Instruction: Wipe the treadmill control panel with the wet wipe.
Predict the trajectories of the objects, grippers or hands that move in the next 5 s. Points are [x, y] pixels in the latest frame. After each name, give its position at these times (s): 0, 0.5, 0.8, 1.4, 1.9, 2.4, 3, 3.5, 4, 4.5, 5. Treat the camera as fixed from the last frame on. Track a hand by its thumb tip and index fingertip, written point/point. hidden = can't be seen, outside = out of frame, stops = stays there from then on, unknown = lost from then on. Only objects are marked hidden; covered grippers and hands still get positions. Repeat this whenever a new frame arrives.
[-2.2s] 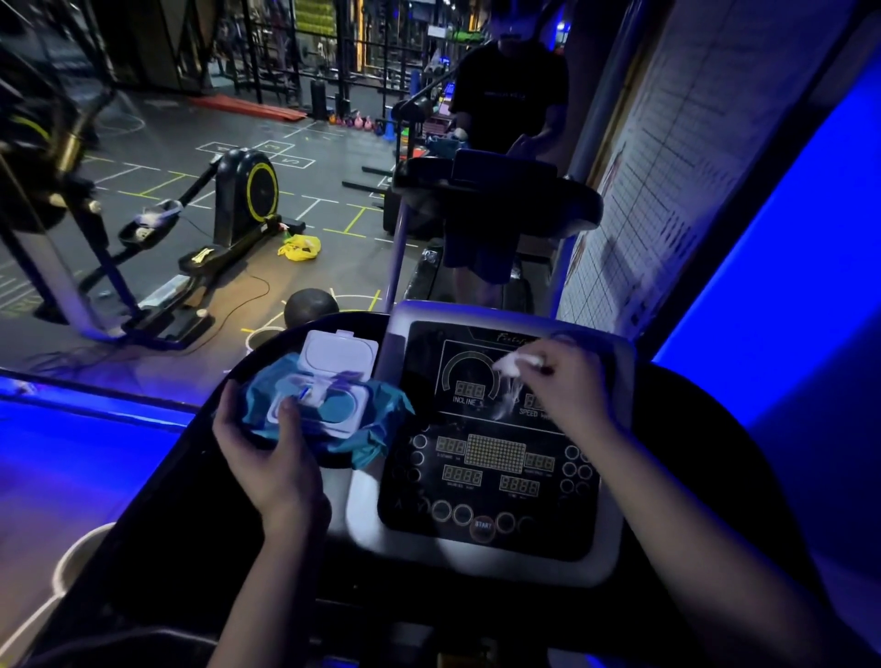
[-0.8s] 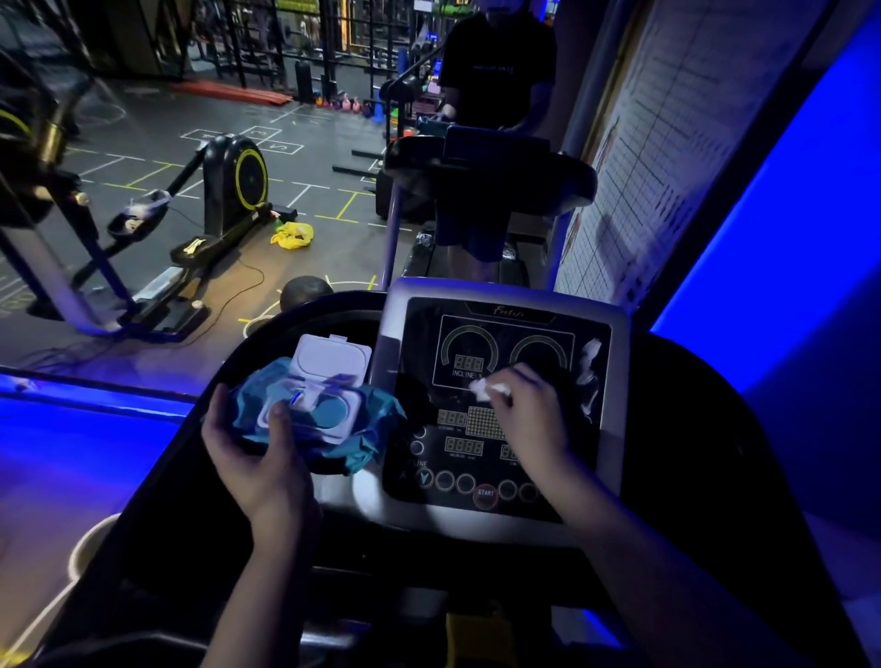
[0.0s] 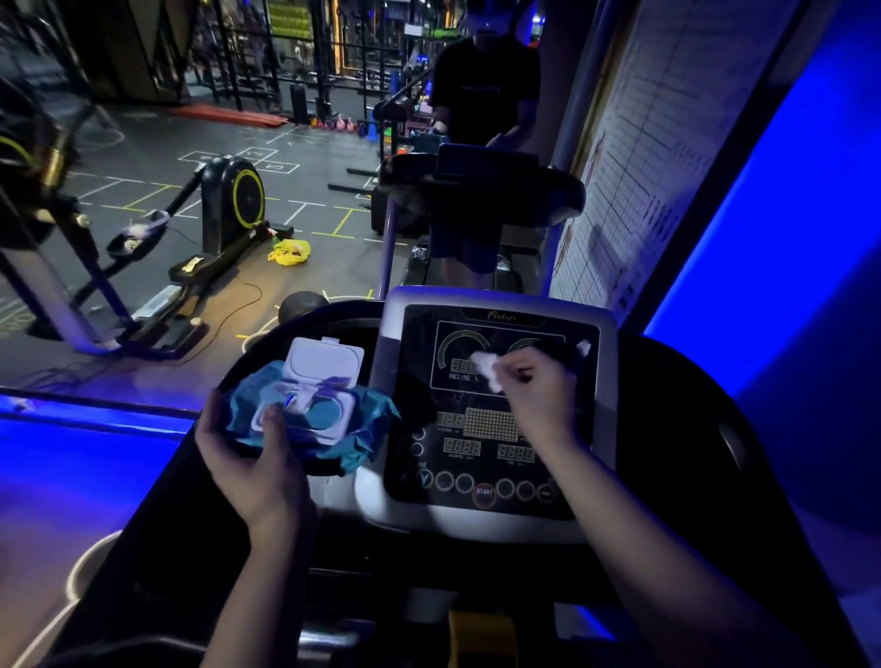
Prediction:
teal wet wipe pack with white flip lid: [308, 412] [291, 422] [281, 433] [310, 424] [339, 410] [349, 405] [412, 408] [418, 399] [432, 422] [443, 431] [439, 426]
white wet wipe: [486, 366] [428, 411] [518, 342] [501, 340] [488, 336] [504, 327] [582, 343] [585, 336] [587, 338] [568, 389] [554, 410]
left hand: [268, 402]/[219, 388] [248, 416]/[196, 405] [236, 430]/[184, 420] [265, 419]/[215, 407] [296, 406]/[248, 391] [307, 396]/[258, 381] [374, 396]/[333, 372] [379, 390]/[335, 371] [394, 413]/[347, 395] [411, 421]/[364, 401] [405, 415]/[360, 392]
right hand: [499, 369]/[497, 367] [437, 413]/[437, 411] [529, 344]/[534, 335] [510, 344]/[511, 342] [498, 341]/[496, 335] [509, 340]/[516, 336] [593, 346]/[583, 336] [595, 336]/[589, 334] [603, 338]/[603, 331] [579, 391]/[587, 391] [558, 411]/[564, 408]

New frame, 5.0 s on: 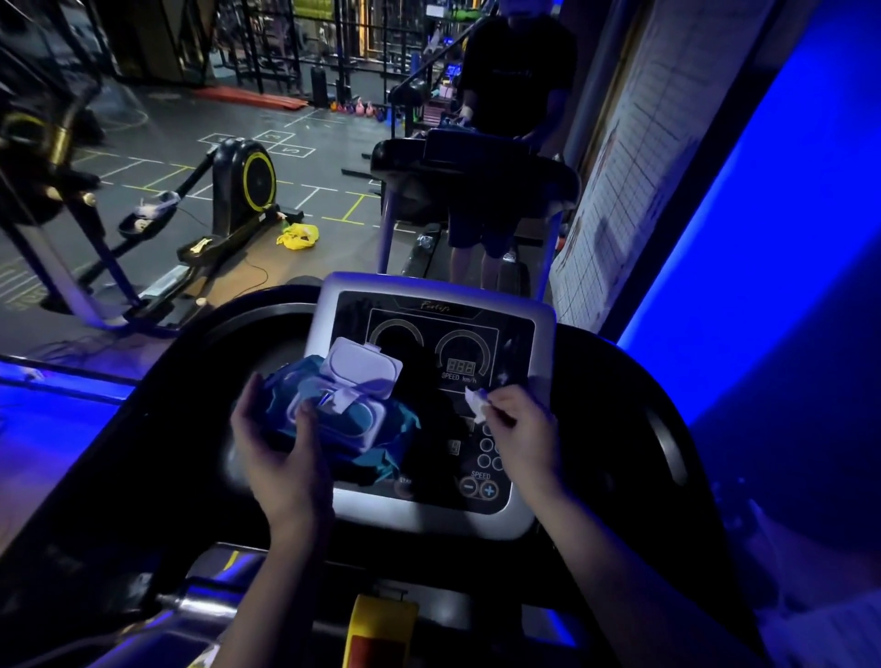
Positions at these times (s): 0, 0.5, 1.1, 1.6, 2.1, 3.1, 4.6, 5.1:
teal wet wipe pack with white flip lid: [340, 413] [328, 405] [314, 408] [300, 413] [254, 432] [257, 434] hidden outside
white wet wipe: [476, 404] [490, 372] [498, 342] [511, 321] [491, 331] [450, 417] [426, 445] outside
left hand: [303, 400]/[258, 376] [290, 392]/[244, 368] [272, 394]/[229, 373] [259, 400]/[214, 379] [207, 426]/[162, 404] [213, 424]/[170, 399] unknown
right hand: [482, 405]/[486, 402] [498, 387]/[489, 370] [508, 352]/[499, 341] [527, 328]/[514, 317] [501, 335]/[492, 327] [458, 428]/[449, 420] [437, 457]/[426, 447] outside

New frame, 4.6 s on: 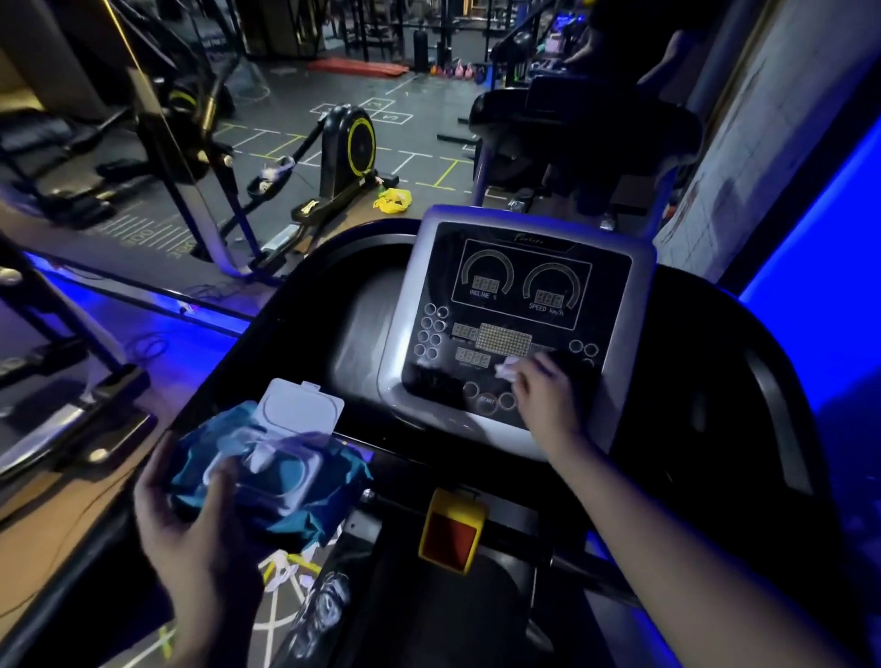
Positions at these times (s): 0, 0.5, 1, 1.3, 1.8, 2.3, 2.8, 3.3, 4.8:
teal wet wipe pack with white flip lid: hidden [109, 562] outside outside outside outside outside [238, 578] [313, 340]
white wet wipe: [508, 369] [330, 532] outside outside hidden hidden hidden hidden hidden
white wet wipe: hidden hidden hidden hidden hidden outside outside [395, 649] [455, 345]
right hand: [518, 381]/[508, 370] [335, 532]/[333, 534] outside outside [161, 643]/[154, 642] outside outside [406, 519]/[419, 543] [479, 359]/[464, 347]

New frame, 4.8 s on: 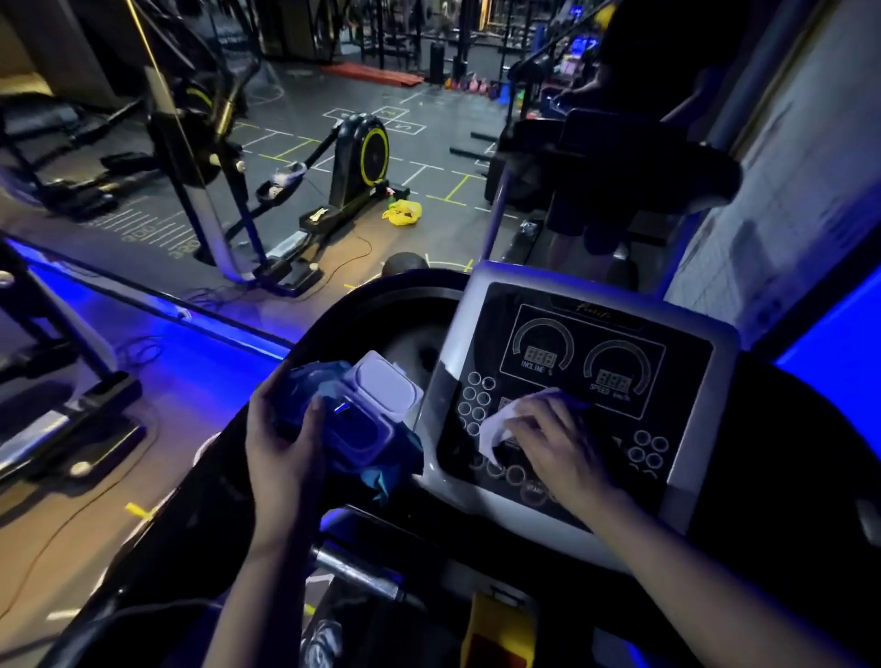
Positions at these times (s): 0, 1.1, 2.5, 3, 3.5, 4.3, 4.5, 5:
teal wet wipe pack with white flip lid: [350, 426] [339, 408] [385, 412] [391, 414] [409, 417] [432, 426] [436, 425] [443, 427]
white wet wipe: [501, 423] [478, 397] [589, 288] [548, 363] [509, 438] [650, 329] [622, 384] [695, 345]
left hand: [318, 396]/[292, 364] [311, 378]/[283, 347] [357, 386]/[327, 352] [365, 387]/[337, 355] [381, 385]/[354, 352] [404, 395]/[381, 360] [409, 395]/[384, 360] [416, 397]/[393, 360]
right hand: [527, 441]/[512, 428] [487, 451]/[469, 417] [580, 322]/[569, 297] [538, 398]/[529, 389] [581, 362]/[570, 344] [625, 366]/[621, 335] [628, 430]/[600, 416] [685, 382]/[681, 349]

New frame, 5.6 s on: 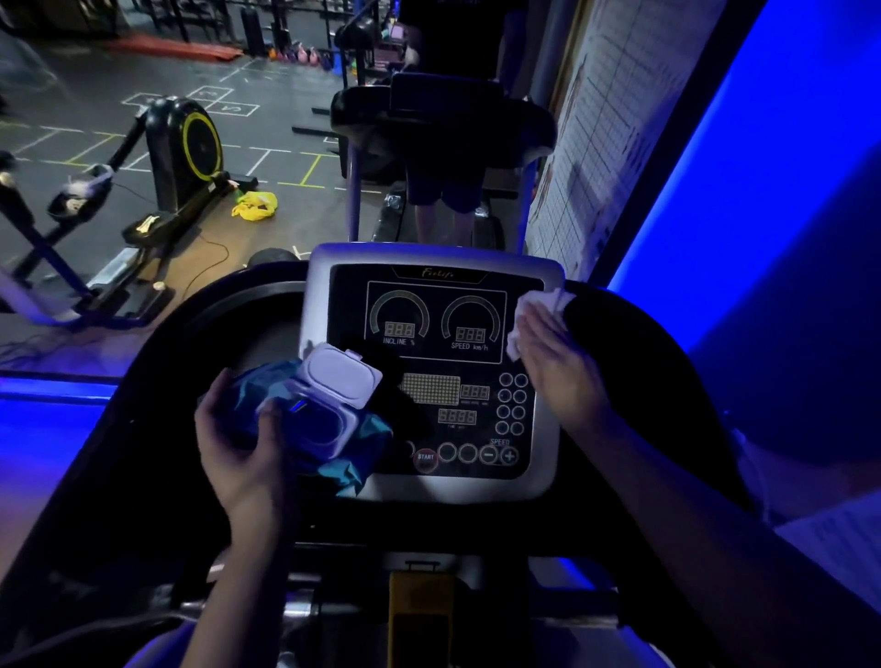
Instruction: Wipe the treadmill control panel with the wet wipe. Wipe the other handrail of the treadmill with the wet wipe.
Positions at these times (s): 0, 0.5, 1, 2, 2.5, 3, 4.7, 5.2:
teal wet wipe pack with white flip lid: [311, 420] [281, 420] [256, 429] [248, 423] [295, 417] [328, 459] outside outside
white wet wipe: [535, 311] [543, 319] [531, 345] [392, 374] [530, 414] [499, 488] hidden hidden
left hand: [266, 401]/[225, 375] [226, 415]/[177, 399] [207, 430]/[157, 419] [198, 413]/[143, 393] [253, 398]/[217, 368] [279, 444]/[240, 407] outside unknown
right hand: [532, 345]/[523, 316] [529, 346]/[529, 322] [515, 368]/[510, 350] [410, 408]/[377, 379] [506, 439]/[504, 418] [496, 495]/[490, 501] unknown

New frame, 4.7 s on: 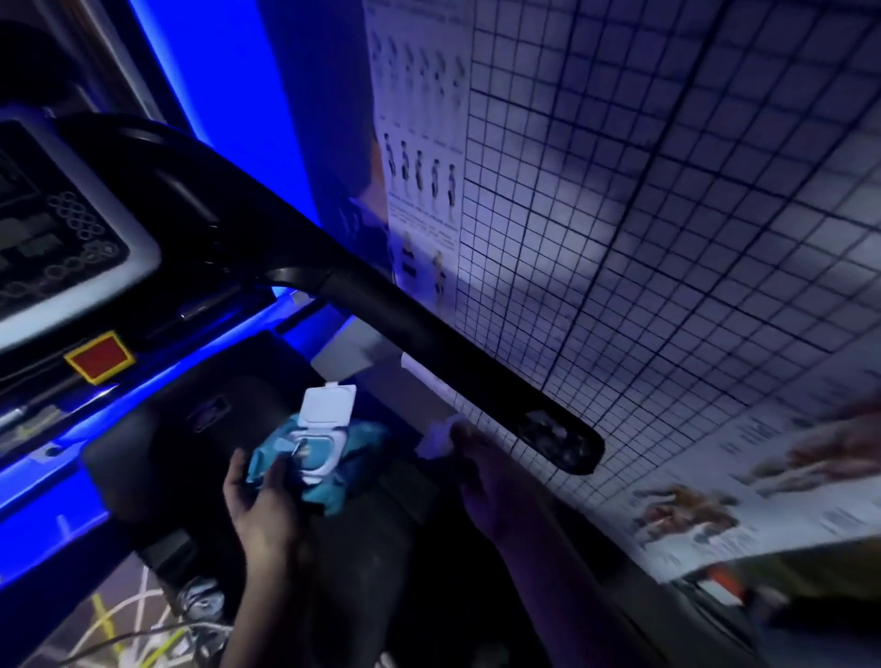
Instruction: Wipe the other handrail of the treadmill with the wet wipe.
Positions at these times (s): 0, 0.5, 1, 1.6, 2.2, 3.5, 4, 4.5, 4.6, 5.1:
teal wet wipe pack with white flip lid: [317, 456] [364, 464] [409, 471] [433, 432] [515, 540] [553, 541] [540, 543] [538, 536] [533, 536] [538, 520]
white wet wipe: hidden hidden [569, 408] [543, 352] [528, 408] [551, 402] [605, 461] [554, 430] [562, 439] [555, 422]

